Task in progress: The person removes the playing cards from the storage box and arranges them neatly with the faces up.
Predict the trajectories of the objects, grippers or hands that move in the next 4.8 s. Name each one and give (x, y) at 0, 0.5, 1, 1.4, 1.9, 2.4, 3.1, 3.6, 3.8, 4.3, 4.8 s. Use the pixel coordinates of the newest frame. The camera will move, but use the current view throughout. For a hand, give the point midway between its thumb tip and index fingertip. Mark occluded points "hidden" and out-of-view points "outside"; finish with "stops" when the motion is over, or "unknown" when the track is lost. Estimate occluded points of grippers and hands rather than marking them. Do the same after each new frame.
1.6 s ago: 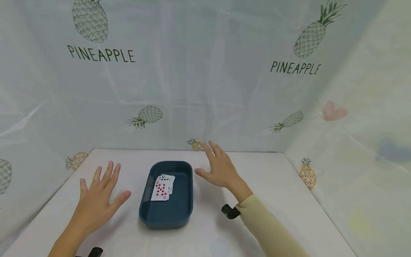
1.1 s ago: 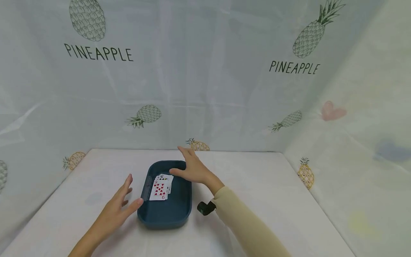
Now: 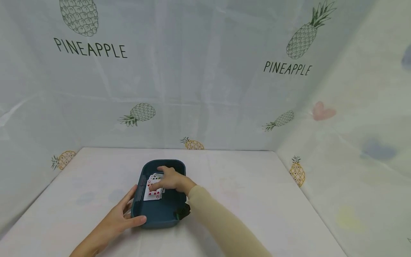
nine of hearts playing card: (153, 191) (152, 191) (153, 189) (153, 187) (157, 179) (177, 168) (200, 172) (203, 177) stops
right hand: (151, 181) (151, 188) (153, 191) (153, 189) (156, 181) (176, 169) (200, 174) (204, 180) (204, 182) (204, 182) (202, 176)

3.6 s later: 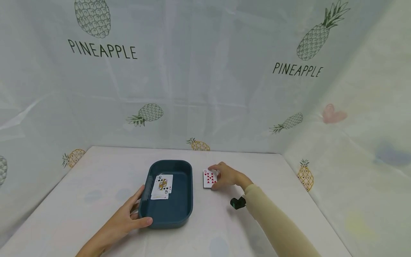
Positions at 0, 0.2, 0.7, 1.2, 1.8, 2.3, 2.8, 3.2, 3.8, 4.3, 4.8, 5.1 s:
black queen playing card: (163, 184) (163, 184) (163, 184) (163, 184) (163, 184) (163, 184) (163, 184) (162, 184) (161, 186) (162, 182) (169, 175) (182, 170)
right hand: (210, 181) (210, 183) (211, 183) (209, 177) (175, 163) (158, 173) (159, 181) (160, 185) (161, 188) (161, 184) (166, 177) (180, 172)

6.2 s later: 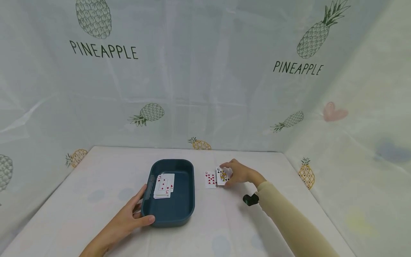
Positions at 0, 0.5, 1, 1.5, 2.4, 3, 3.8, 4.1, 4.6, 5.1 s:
right hand: (224, 179) (226, 183) (225, 182) (224, 182) (225, 183) (216, 172) (161, 173) (160, 178) (163, 185) (164, 186)

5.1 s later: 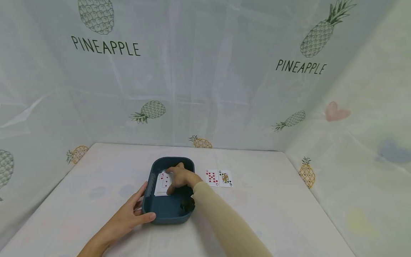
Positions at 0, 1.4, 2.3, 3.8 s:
four of diamonds playing card: (163, 183) (163, 182) (164, 183) (180, 169)
right hand: (165, 184) (165, 183) (166, 184) (179, 171)

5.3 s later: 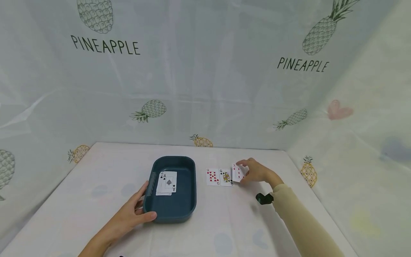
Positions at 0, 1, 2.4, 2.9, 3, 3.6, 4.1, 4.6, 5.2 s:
ace of spades playing card: (169, 182) (169, 182) (169, 182) (169, 182) (169, 182) (168, 182) (167, 181) (168, 181) (176, 173)
right hand: (240, 176) (242, 181) (187, 160) (165, 168) (165, 171) (166, 183) (165, 183) (166, 183) (173, 176)

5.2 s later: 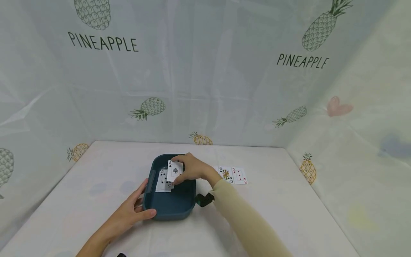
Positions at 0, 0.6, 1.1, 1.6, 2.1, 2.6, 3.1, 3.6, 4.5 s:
ace of spades playing card: (175, 171) (223, 167) (250, 170) (253, 175) stops
right hand: (172, 173) (222, 170) (250, 173) (254, 179) (253, 180) (250, 173) (210, 152) (171, 159) (165, 177)

